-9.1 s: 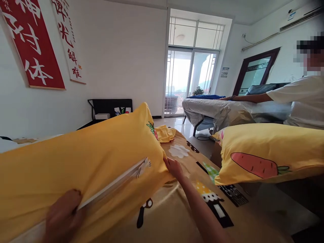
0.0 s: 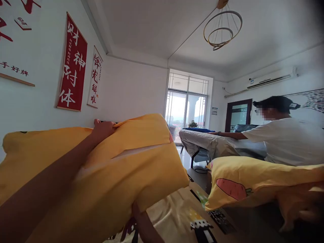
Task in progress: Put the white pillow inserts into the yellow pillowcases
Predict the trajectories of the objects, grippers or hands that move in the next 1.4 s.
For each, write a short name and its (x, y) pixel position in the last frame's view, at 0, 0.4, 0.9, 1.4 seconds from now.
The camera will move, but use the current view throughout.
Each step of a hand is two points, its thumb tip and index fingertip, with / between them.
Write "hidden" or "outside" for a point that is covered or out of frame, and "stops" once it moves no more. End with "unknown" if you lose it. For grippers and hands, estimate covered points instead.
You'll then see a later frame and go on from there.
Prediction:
yellow pillowcase with white pillow insert inside: (96, 175) (104, 207) (91, 201) (105, 208)
right hand: (125, 216)/(122, 210) (139, 216)/(139, 199) (160, 200)/(158, 199) (162, 193)/(161, 192)

